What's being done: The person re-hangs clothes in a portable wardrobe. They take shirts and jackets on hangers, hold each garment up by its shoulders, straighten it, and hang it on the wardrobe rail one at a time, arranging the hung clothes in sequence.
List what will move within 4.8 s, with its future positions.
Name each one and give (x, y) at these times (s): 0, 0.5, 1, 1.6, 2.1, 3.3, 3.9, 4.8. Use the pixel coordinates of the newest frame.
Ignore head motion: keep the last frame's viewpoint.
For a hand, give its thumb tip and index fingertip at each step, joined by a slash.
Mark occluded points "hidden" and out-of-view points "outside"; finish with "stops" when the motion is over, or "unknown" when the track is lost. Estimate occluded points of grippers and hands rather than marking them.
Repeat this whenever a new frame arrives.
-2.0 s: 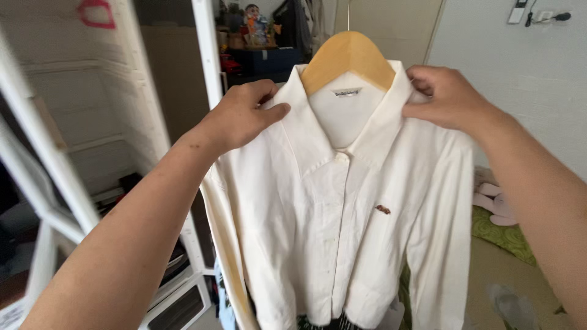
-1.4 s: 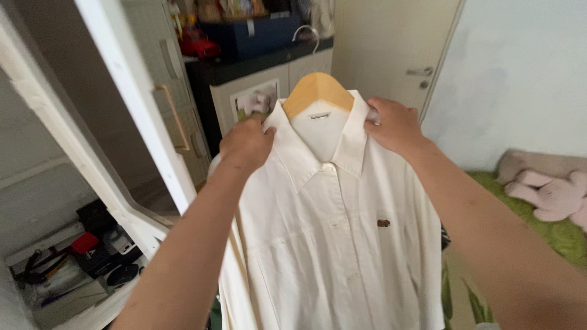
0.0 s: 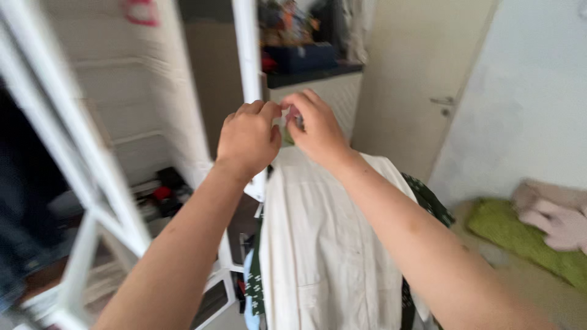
black denim jacket on hanger: (23, 188) (23, 188) (23, 188) (23, 188) outside outside outside (401, 242)
left hand: (274, 130)/(275, 116) outside outside outside outside outside outside (329, 122)/(307, 88)
right hand: (290, 118)/(285, 107) outside outside outside outside outside outside/(11, 145) (524, 117)/(507, 106)

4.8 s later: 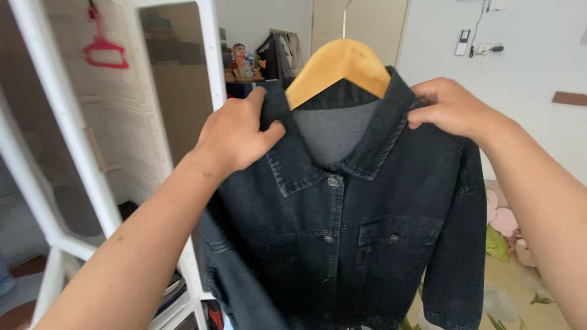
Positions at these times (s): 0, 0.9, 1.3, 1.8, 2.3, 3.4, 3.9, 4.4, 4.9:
black denim jacket on hanger: (344, 220) (308, 207) (307, 218) (309, 222) (290, 203) stops
blue denim jacket on hanger: outside outside outside outside outside outside outside outside (72, 203)
left hand: (278, 128)/(258, 104) (278, 152)/(267, 149) (272, 170)/(266, 161) (273, 179)/(266, 176) (270, 161)/(265, 158) outside outside outside outside
right hand: (410, 119)/(401, 112) (331, 152)/(335, 147) (311, 186)/(314, 181) (312, 191)/(315, 186) (298, 166)/(297, 161) outside outside outside outside

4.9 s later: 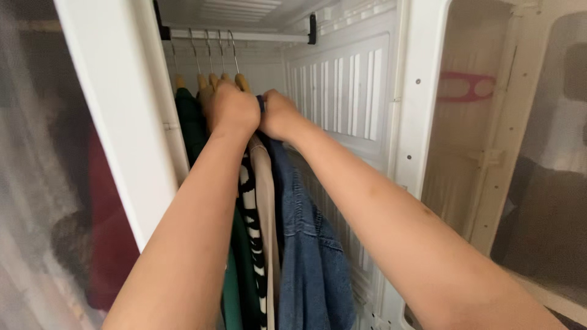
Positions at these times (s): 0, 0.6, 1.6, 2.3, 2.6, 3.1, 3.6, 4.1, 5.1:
blue denim jacket on hanger: (307, 234) (323, 221) (453, 310) outside outside outside outside outside outside
left hand: (239, 79)/(223, 71) (253, 107)/(244, 100) (267, 129)/(224, 84) (557, 199)/(508, 128) outside outside outside (547, 230)/(519, 213) outside
right hand: (250, 115)/(263, 100) (269, 117)/(283, 110) (451, 163)/(413, 123) outside outside outside outside outside outside

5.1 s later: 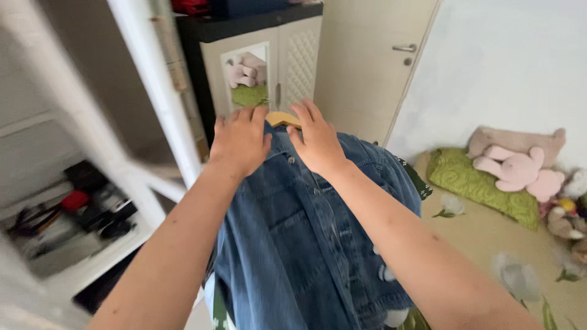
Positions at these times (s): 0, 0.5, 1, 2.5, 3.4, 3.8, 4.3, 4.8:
left hand: (267, 139)/(261, 110) (10, 167)/outside unknown
right hand: (291, 128)/(293, 106) outside unknown

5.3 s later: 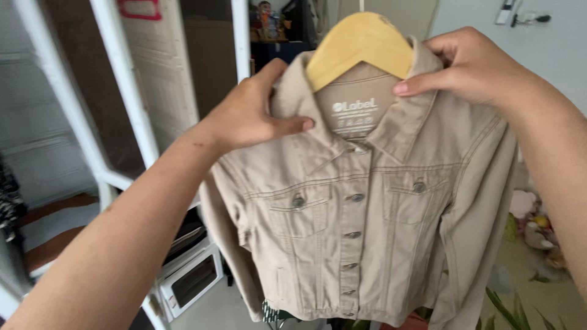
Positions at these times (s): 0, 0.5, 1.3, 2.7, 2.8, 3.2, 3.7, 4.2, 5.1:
beige jacket on hanger: (353, 202) (351, 188) (315, 210) (309, 205) (309, 205) (314, 210) stops
left hand: (307, 127)/(290, 83) (321, 120)/(311, 94) (292, 155)/(288, 143) (274, 163)/(270, 149) (273, 162)/(268, 147) (283, 169)/(260, 157) (281, 176)/(269, 172) (279, 176)/(271, 175) (282, 183)/(266, 169)
right hand: (400, 93)/(410, 75) (379, 103)/(389, 82) (315, 156)/(321, 148) (327, 185)/(333, 173) (327, 183)/(334, 170) (330, 170)/(336, 156) (332, 171)/(341, 165) (334, 168)/(343, 164) (332, 169)/(341, 159)

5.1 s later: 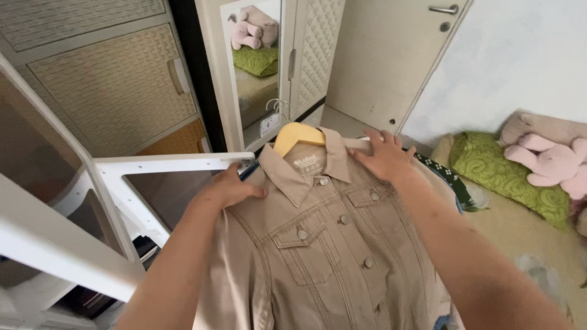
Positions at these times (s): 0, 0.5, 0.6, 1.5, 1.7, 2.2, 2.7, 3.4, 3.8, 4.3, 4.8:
beige jacket on hanger: (330, 238) (336, 288) stops
left hand: (266, 195)/(237, 159) (277, 187)/(252, 144) (273, 196)/(248, 146) unknown
right hand: (354, 155)/(368, 132) (352, 156)/(361, 125) (343, 160)/(355, 124) unknown

